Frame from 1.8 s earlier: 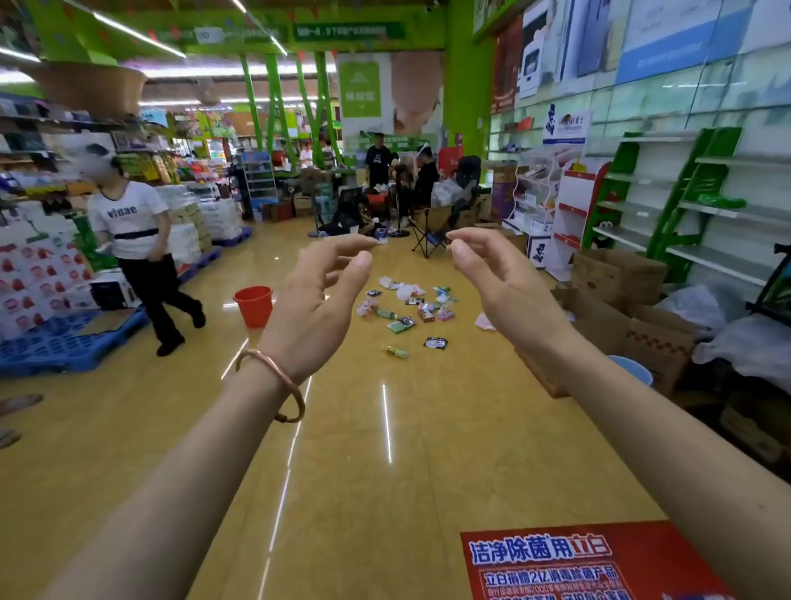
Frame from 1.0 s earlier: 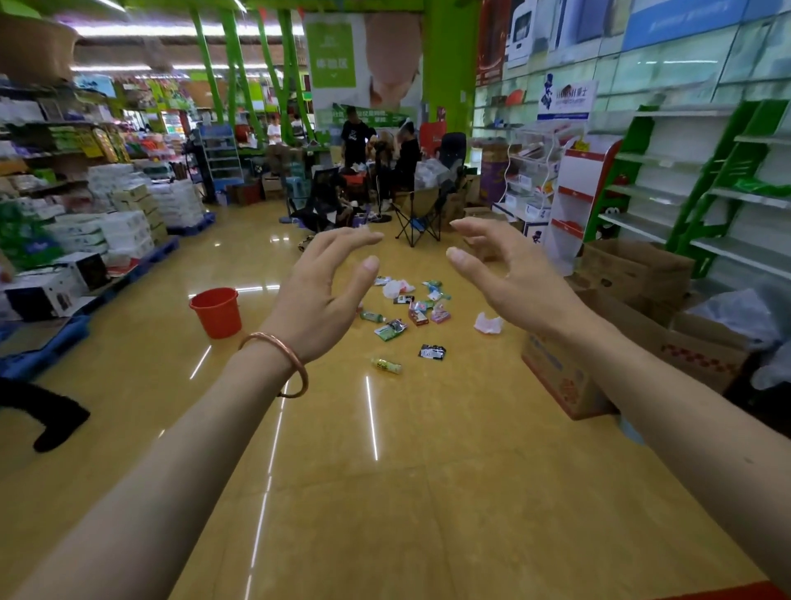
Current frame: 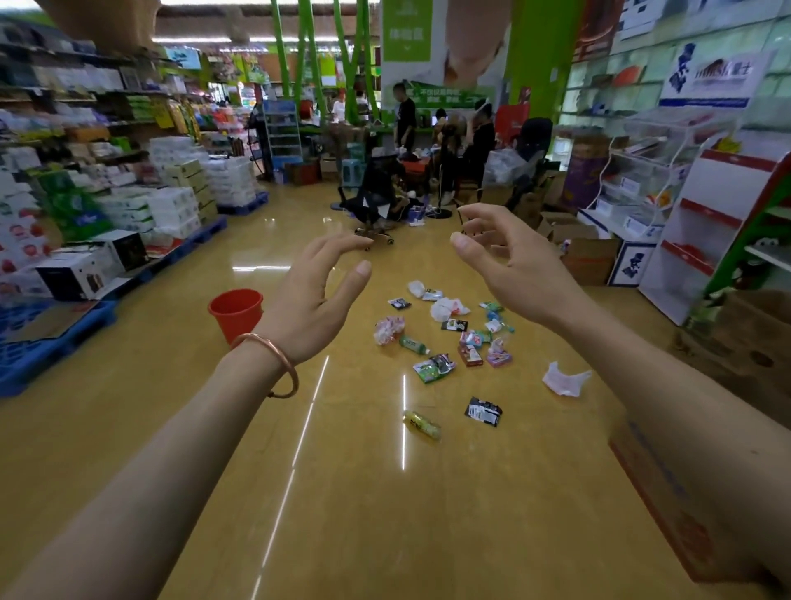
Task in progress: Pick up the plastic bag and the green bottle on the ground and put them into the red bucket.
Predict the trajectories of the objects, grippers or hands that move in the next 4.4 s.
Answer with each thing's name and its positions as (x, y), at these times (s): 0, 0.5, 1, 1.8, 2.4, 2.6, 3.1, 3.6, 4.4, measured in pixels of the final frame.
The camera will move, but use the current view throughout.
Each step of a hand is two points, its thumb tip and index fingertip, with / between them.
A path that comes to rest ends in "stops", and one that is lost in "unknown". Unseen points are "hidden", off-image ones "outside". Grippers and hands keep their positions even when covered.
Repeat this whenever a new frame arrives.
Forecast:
left hand: (368, 263)/(375, 238) (356, 185)/(361, 169) (364, 158)/(367, 149) (352, 146)/(356, 144) (384, 143)/(387, 140) (391, 141)/(394, 136) (398, 159)/(403, 156) (395, 213)/(399, 210) (401, 291)/(405, 286)
right hand: (455, 233)/(456, 205) (394, 171)/(401, 159) (392, 149)/(398, 140) (372, 146)/(376, 142) (401, 138)/(406, 136) (407, 137)/(414, 134) (409, 158)/(415, 159) (406, 208)/(412, 207) (406, 288)/(411, 285)

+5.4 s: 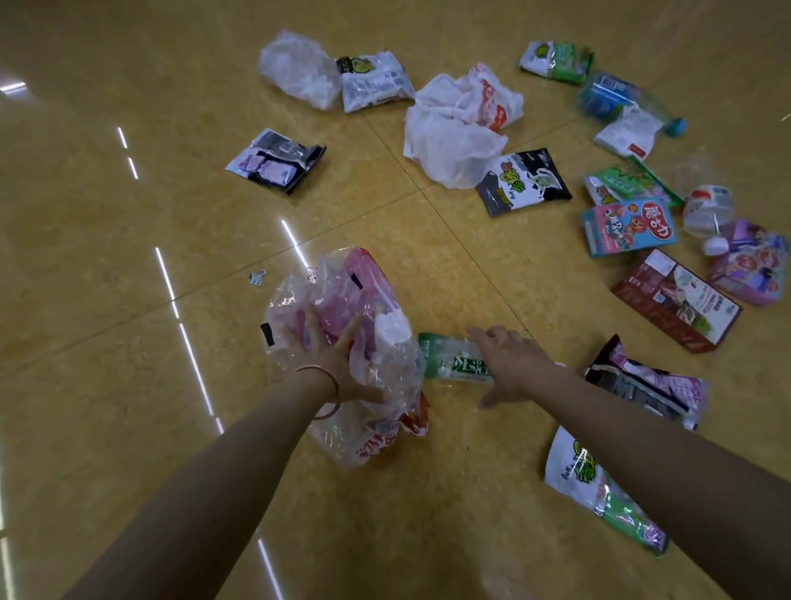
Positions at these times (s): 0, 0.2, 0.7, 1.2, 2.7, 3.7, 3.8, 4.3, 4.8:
clear plastic bag with red and pink print: (352, 353) (351, 358) (344, 389) (301, 300) hidden hidden hidden hidden hidden
green-label plastic bottle: (460, 359) (462, 361) (468, 342) (497, 269) hidden hidden hidden hidden hidden
left hand: (388, 398)/(357, 309) (382, 406)/(358, 324) (339, 382)/(356, 346) (270, 289)/(283, 271) unknown
right hand: (475, 404)/(469, 320) (470, 385)/(461, 330) (476, 367)/(482, 323) (481, 301)/(507, 255) unknown

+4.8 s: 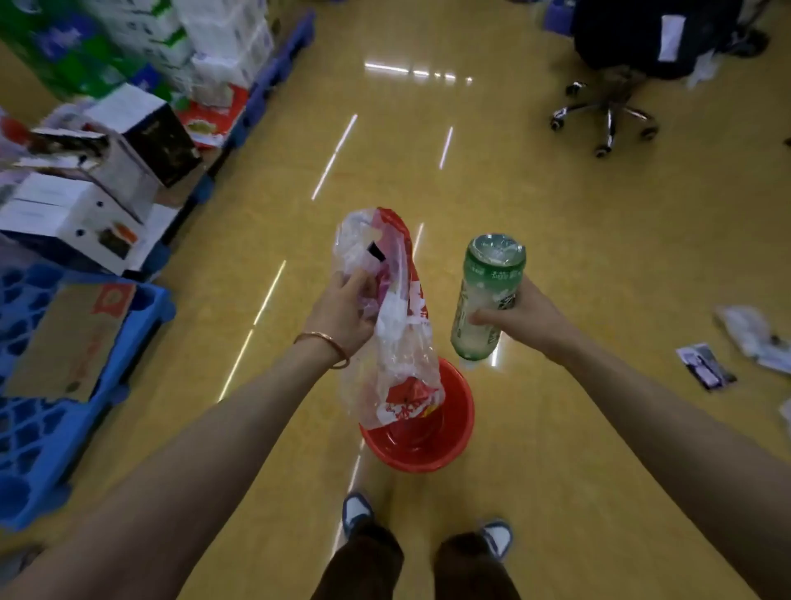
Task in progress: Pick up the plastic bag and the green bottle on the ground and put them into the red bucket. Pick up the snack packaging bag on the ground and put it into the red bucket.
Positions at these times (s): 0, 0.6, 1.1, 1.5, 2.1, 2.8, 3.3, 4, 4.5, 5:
clear plastic bag with red and pink print: (391, 319) (396, 381) (404, 388) (406, 401) (407, 399) (420, 404) (420, 404) hidden hidden hidden
green-label plastic bottle: (486, 299) (442, 381) (440, 398) (427, 384) (436, 392) (443, 401) (443, 401) hidden hidden hidden
left hand: (364, 305)/(372, 288) (389, 388)/(391, 370) (404, 412)/(410, 389) (407, 409)/(410, 394) (405, 408)/(414, 397) (553, 318)/(564, 294) outside unknown
right hand: (470, 319)/(481, 278) (433, 389)/(445, 365) (433, 406)/(449, 394) (424, 394)/(437, 391) (429, 406)/(437, 406) (608, 324)/(630, 309) unknown

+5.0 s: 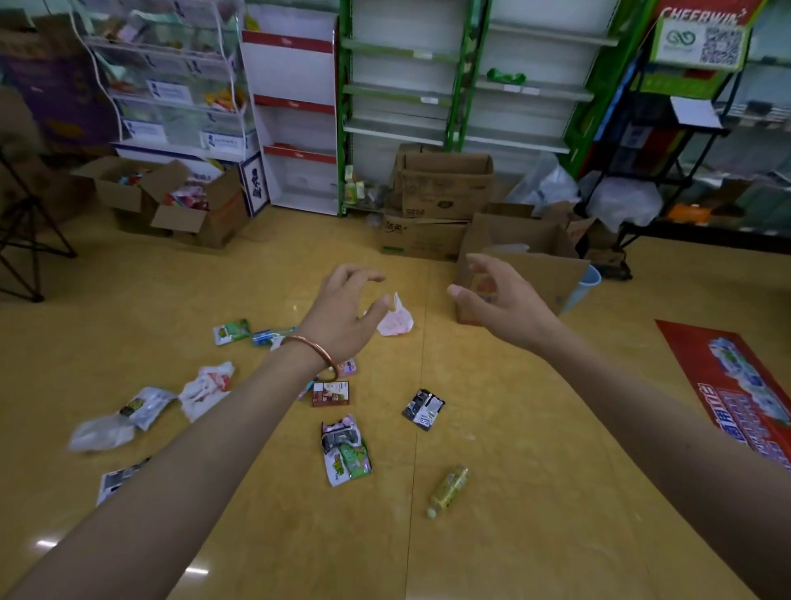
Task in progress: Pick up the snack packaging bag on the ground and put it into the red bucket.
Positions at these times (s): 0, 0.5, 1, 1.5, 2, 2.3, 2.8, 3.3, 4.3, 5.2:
green and white snack bag: (347, 463) (347, 463) (347, 463) (347, 463) (347, 463) (347, 463) (347, 463) (357, 460) (358, 466) (316, 421)
black and pink snack bag: (341, 434) (341, 434) (341, 434) (341, 434) (341, 434) (341, 434) (341, 434) (337, 437) (339, 440) (333, 393)
left hand: (387, 296)/(385, 273) (382, 253)/(374, 239) (342, 266)/(324, 254) (308, 318)/(297, 307) (317, 387)/(303, 378) (325, 423)/(314, 413) (337, 443)/(330, 426) (349, 475)/(346, 440) (354, 473)/(347, 447) (331, 428)/(298, 414)
right hand: (452, 285)/(468, 251) (427, 234)/(429, 216) (371, 239)/(359, 225) (343, 280)/(334, 266) (329, 355)/(319, 344) (330, 400)/(321, 386) (330, 430)/(319, 415) (348, 441)/(327, 425) (343, 448)/(336, 428) (334, 395)/(328, 382)

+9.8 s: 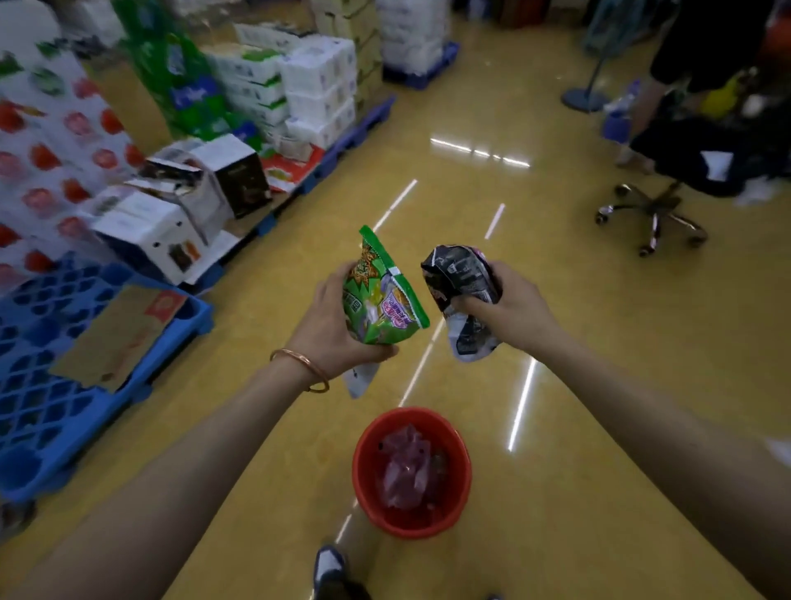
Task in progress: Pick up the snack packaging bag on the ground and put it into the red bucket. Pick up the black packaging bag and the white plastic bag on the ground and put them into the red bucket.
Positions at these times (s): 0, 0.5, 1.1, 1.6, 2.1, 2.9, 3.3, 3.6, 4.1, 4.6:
green and white snack bag: (381, 297) (394, 363) (404, 428) (394, 454) (387, 467) (382, 469) (382, 469) (382, 469) hidden hidden
black and pink snack bag: (463, 299) (459, 372) (433, 438) (407, 468) (403, 476) (402, 488) (402, 488) (402, 488) hidden hidden
left hand: (398, 351)/(357, 259) (398, 406)/(381, 334) (405, 462)/(396, 398) (396, 485)/(387, 440) (383, 493)/(392, 478) (467, 411)/(468, 372) (534, 373)/(541, 347) (744, 532)/(786, 489) unknown
right hand: (456, 297)/(467, 272) (458, 369)/(476, 355) (426, 435)/(436, 431) (412, 473)/(417, 460) (410, 484)/(412, 476) (485, 403)/(508, 387) (589, 413)/(641, 392) outside unknown

